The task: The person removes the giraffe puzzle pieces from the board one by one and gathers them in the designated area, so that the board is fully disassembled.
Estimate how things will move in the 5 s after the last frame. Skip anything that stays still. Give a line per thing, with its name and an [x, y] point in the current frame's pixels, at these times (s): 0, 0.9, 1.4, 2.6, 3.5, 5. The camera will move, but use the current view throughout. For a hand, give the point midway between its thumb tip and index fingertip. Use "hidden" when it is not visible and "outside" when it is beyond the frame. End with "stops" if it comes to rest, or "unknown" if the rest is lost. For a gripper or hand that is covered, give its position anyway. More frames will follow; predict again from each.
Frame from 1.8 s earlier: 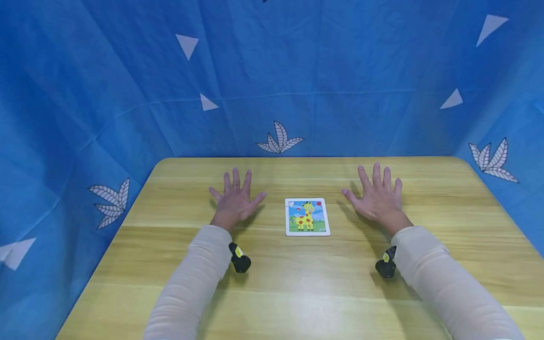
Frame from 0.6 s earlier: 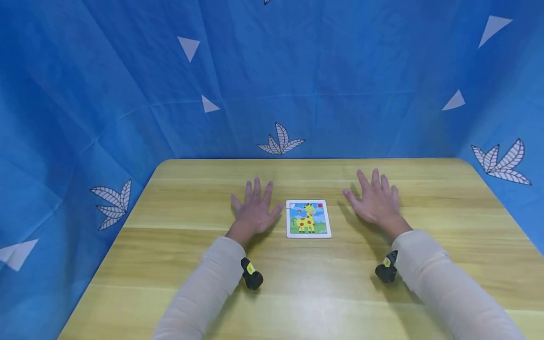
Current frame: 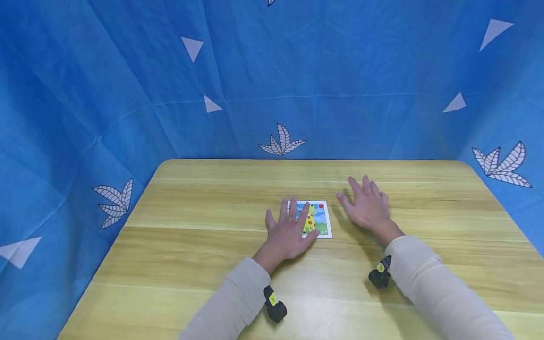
left hand: [313, 214] [328, 224] stops
right hand: [345, 184] [333, 186] unknown

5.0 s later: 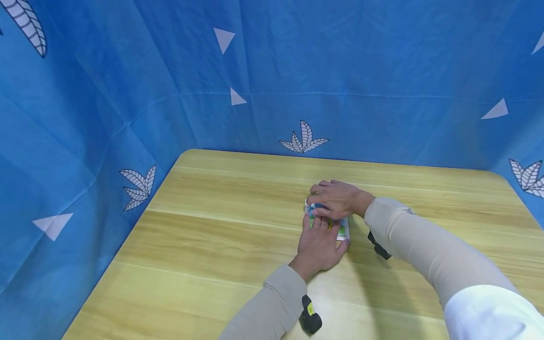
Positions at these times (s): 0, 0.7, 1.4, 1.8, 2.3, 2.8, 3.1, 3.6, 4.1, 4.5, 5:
blue puzzle piece with white cloud: [312, 209] [311, 208] [312, 207] [313, 207] [313, 208] [313, 206] [313, 207] [313, 207] [313, 206] [319, 200] [344, 197]
right hand: [312, 209] [311, 209] [311, 204] [312, 198] [312, 199] [313, 198] [314, 200] [310, 202] [311, 201] [320, 192] [342, 192]

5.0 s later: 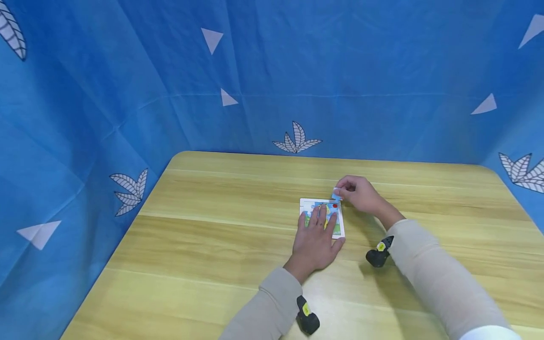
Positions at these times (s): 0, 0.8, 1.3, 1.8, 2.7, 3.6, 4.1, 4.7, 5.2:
blue puzzle piece with white cloud: [337, 195] [367, 208] stops
right hand: [336, 191] [364, 202] [365, 201] [366, 198] [366, 194] [316, 198] stops

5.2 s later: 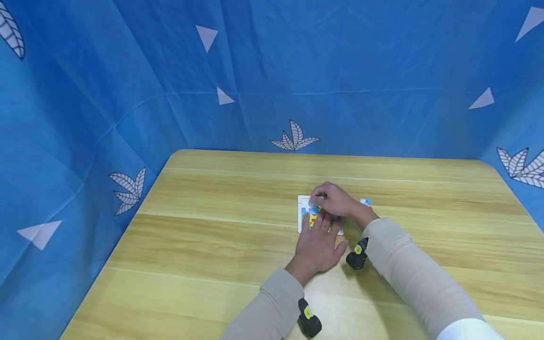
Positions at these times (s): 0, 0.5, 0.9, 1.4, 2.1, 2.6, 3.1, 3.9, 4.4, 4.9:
puzzle piece with giraffe head: [317, 204] [317, 204] [316, 204] [316, 203] [322, 200] [342, 196] [369, 200] [384, 208] stops
right hand: [312, 199] [316, 198] [316, 203] [317, 201] [322, 196] [343, 193] [369, 195] [383, 204] stops

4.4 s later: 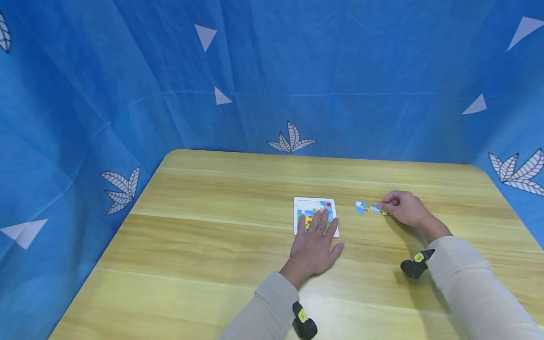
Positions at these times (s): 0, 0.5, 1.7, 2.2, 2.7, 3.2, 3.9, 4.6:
right hand: [379, 205] [378, 205] [351, 196] [333, 199] [319, 205] stops

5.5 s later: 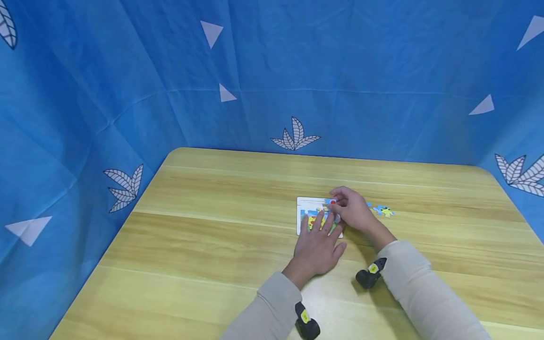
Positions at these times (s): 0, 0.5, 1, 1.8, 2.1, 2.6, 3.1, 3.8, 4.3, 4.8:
blue puzzle piece with red sun: [331, 204] [336, 200] [354, 198] [397, 205] [406, 212] [404, 217] stops
right hand: [331, 199] [337, 195] [353, 193] [397, 196] [405, 203] [404, 210] [403, 209] [401, 201] [381, 195] [352, 192]

